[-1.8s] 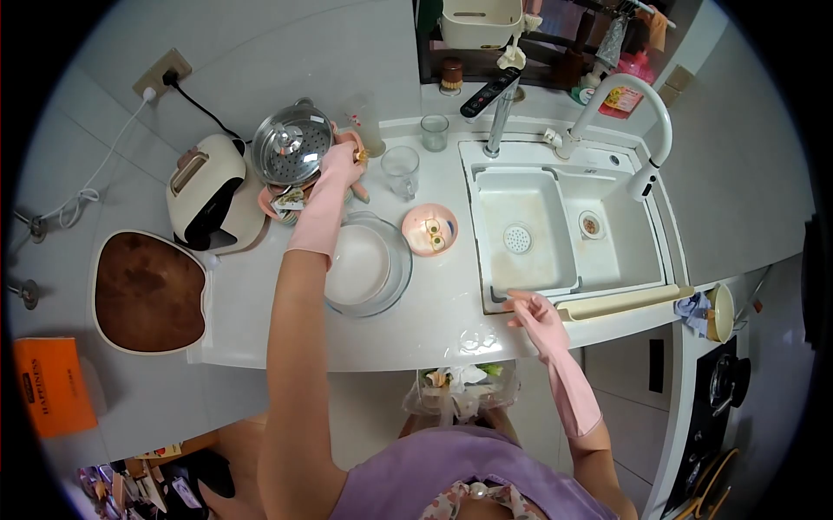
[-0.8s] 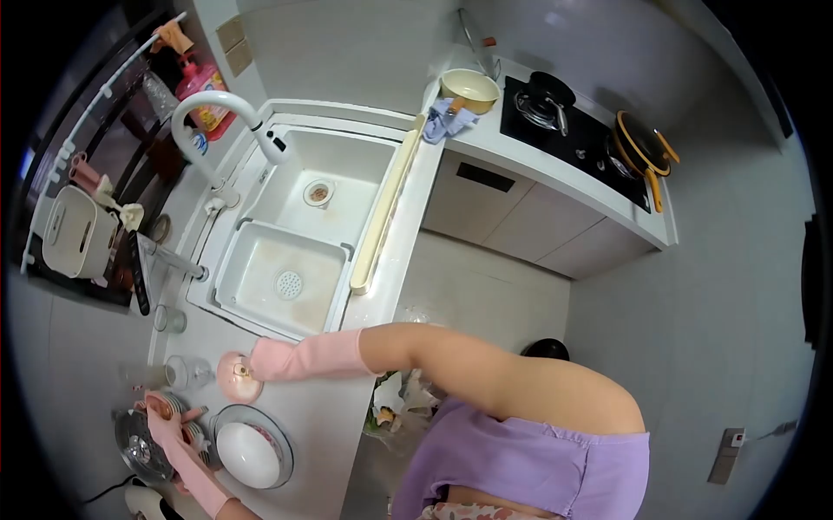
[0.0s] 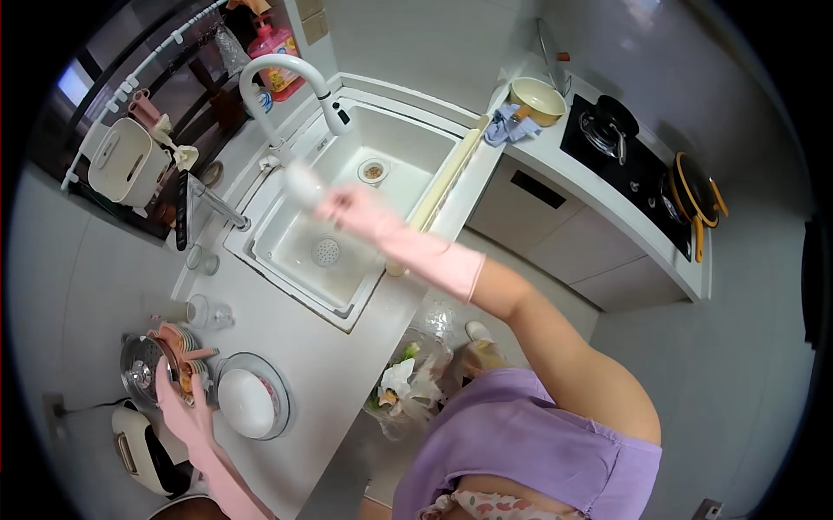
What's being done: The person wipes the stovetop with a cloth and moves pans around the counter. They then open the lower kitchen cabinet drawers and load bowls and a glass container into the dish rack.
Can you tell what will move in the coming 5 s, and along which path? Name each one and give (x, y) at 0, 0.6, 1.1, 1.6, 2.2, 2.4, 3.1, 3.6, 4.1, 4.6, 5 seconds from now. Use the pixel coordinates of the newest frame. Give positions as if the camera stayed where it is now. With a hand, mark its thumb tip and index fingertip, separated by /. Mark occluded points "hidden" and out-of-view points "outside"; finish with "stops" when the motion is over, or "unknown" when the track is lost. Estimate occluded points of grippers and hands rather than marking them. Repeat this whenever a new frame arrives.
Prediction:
pink cartoon-face bowl: (303, 185) (429, 148) (472, 175) (471, 161) (459, 170) (458, 172) (455, 176) (456, 177) (446, 188) (452, 187) (440, 194)
left hand: (190, 380)/(161, 359) (402, 203)/(385, 208) (470, 166)/(465, 176) (479, 147)/(467, 166) (471, 156)/(455, 177) (469, 159)/(454, 180) (466, 163)/(451, 184) (466, 164)/(452, 184) (454, 179)/(443, 196) (462, 178)/(446, 194) (448, 187)/(435, 199)
right hand: (322, 215)/(327, 211) (446, 178)/(440, 179) (595, 177)/(587, 154) (642, 179)/(646, 177) (636, 192)/(643, 194) (640, 192)/(643, 194) (640, 194)/(641, 195) (634, 181)/(639, 192) (640, 143)/(625, 159) (619, 139)/(618, 143) (623, 151)/(622, 154)

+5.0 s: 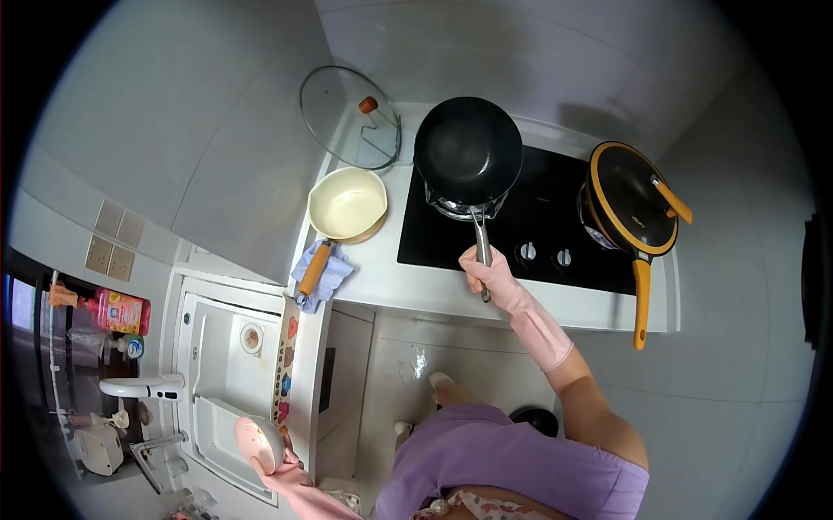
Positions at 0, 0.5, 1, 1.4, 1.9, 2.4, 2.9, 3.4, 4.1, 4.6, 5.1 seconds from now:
pink cartoon-face bowl: (258, 443) (257, 448) (259, 452) (257, 448) (261, 445) (260, 451) (260, 450) (261, 452) (264, 460) (266, 463) (289, 483)
small black saucepan with steel handle: (469, 151) (466, 145) (490, 151) (469, 154) (463, 165) (471, 143) (475, 149) (474, 158) (470, 159) stops
left hand: (250, 455)/(260, 442) (248, 460)/(260, 448) (252, 467)/(259, 452) (249, 462)/(258, 447) (254, 458)/(263, 443) (252, 466)/(259, 452) (250, 463)/(259, 449) (253, 467)/(258, 452) (257, 472)/(261, 460) (258, 476)/(263, 462) (281, 500)/(284, 486)
right hand: (465, 263)/(468, 263) (481, 253)/(486, 252) (535, 210)/(548, 220) (530, 216)/(542, 230) (513, 194)/(521, 208) (480, 236)/(486, 240) (471, 241)/(480, 241) (463, 230)/(465, 229) (447, 224)/(447, 227) (462, 224)/(460, 229) (470, 326)/(464, 318)

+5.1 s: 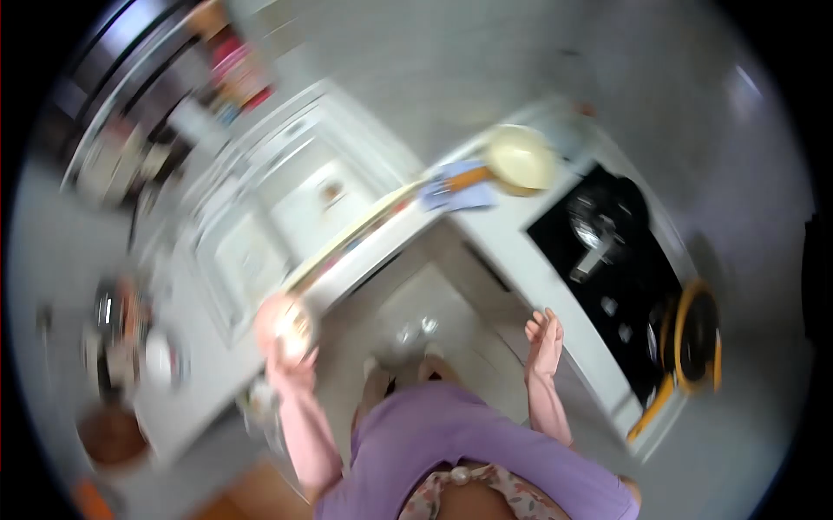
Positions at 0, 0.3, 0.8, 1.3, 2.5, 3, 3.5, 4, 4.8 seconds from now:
pink cartoon-face bowl: (286, 328) (280, 408) (228, 515) (176, 503) (162, 483) (178, 493) (182, 495) (188, 496) (281, 467)
left hand: (268, 337)/(275, 327) (258, 420)/(261, 402) outside/(226, 519) (176, 515)/(172, 503) (155, 490)/(162, 481) (159, 491)/(167, 481) (163, 493)/(170, 483) (166, 490)/(175, 479) (248, 446)/(271, 435)
right hand: (553, 317)/(547, 310) (398, 345)/(391, 334) (214, 475)/(217, 470) (217, 412)/(218, 414) (165, 485)/(161, 475) (171, 481)/(168, 474) (173, 487)/(170, 477) (179, 485)/(177, 479) (270, 458)/(255, 431)

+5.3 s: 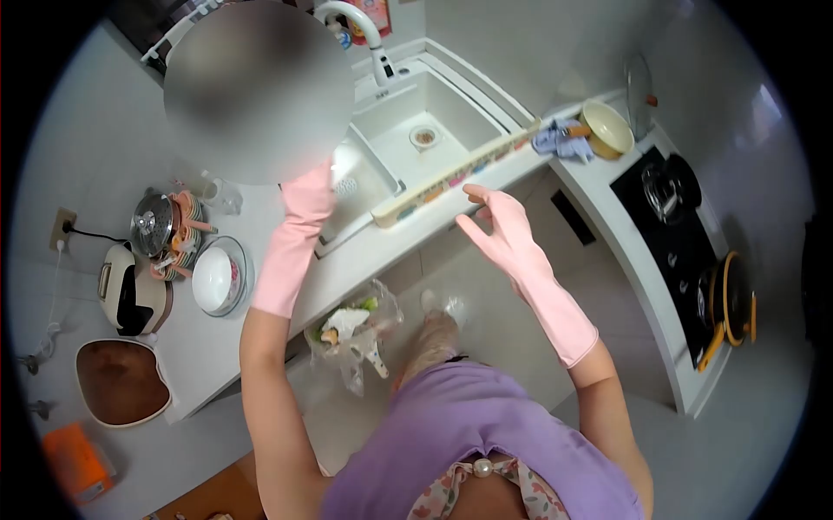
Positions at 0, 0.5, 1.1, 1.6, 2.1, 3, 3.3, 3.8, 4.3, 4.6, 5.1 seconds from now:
pink cartoon-face bowl: (405, 233) (398, 154) (402, 133) (406, 115) (407, 119) hidden hidden hidden hidden hidden hidden
white faucet lever: hidden (318, 77) (322, 83) (324, 89) stops
left hand: (325, 179)/(325, 147) (383, 135)/(394, 144) (371, 113)/(380, 118) (403, 105)/(409, 113) (404, 113)/(402, 121) (433, 137)/(429, 125) (425, 140)/(424, 126) (439, 115)/(439, 105) (451, 122)/(451, 110) (451, 108)/(451, 97) (451, 106)/(451, 96)
right hand: (464, 221)/(472, 191) (324, 102)/(330, 90) (298, 94)/(303, 86) (302, 97)/(306, 84) (306, 101)/(308, 101) (388, 129)/(389, 113) (502, 168)/(503, 146) (591, 214)/(596, 200) (613, 230)/(621, 217) (623, 234)/(633, 222) (632, 242)/(644, 232)

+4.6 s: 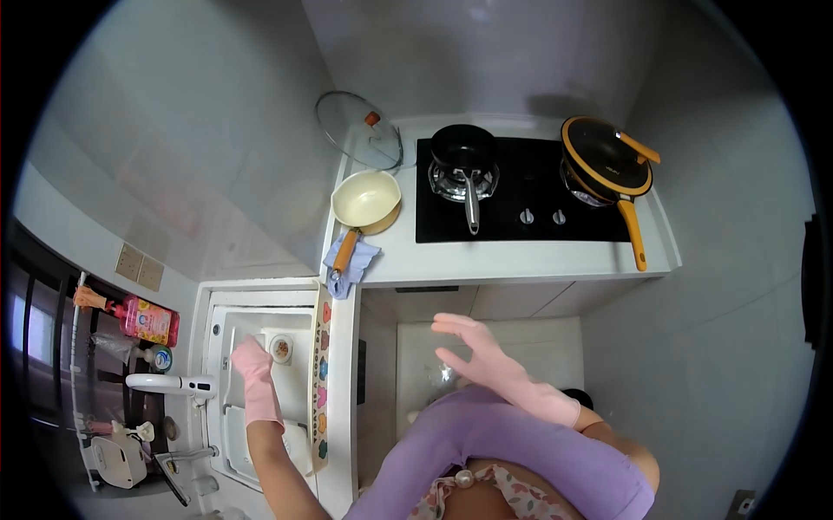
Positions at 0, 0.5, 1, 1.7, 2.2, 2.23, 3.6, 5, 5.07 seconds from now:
left hand: (260, 354)/(251, 345) (258, 353)/(250, 346) (249, 356)/(240, 348) (254, 354)/(244, 353) (235, 357)/(225, 350) (233, 357)/(223, 351) outside outside outside
right hand: (441, 351)/(439, 329) (456, 342)/(457, 320) (459, 338)/(459, 316) (472, 336)/(471, 315) (476, 338)/(472, 316) (477, 337)/(474, 315) outside outside outside

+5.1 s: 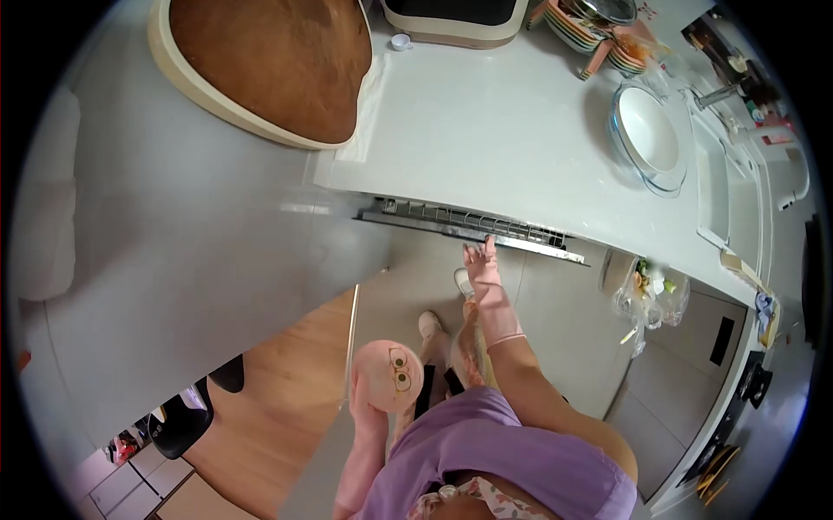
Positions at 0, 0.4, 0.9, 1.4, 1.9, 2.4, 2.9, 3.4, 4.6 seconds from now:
pink cartoon-face bowl: (388, 376) (410, 354) (396, 353) (405, 343) (407, 345) (412, 345) (457, 268) (459, 249) (441, 248)
dark pull-out dish rack drawer: (469, 230) (463, 271) stops
small white bowl: hidden (461, 245) (459, 255) (474, 259) (510, 226) (505, 228) (505, 224) (508, 230) (503, 238)
left hand: (362, 374)/(370, 355) (379, 348)/(389, 337) (369, 348)/(376, 335) (376, 341)/(387, 330) (379, 341)/(388, 331) (385, 340)/(393, 332) (435, 275)/(445, 272) (446, 258)/(457, 258) (427, 261)/(440, 254)
right hand: (494, 238)/(484, 240) (471, 298)/(464, 301) (473, 273)/(462, 266) (483, 269)/(483, 272) (501, 247)/(502, 247) (497, 248)/(499, 248) (495, 251)/(495, 249) (499, 249)/(493, 238) (446, 254)/(448, 232)

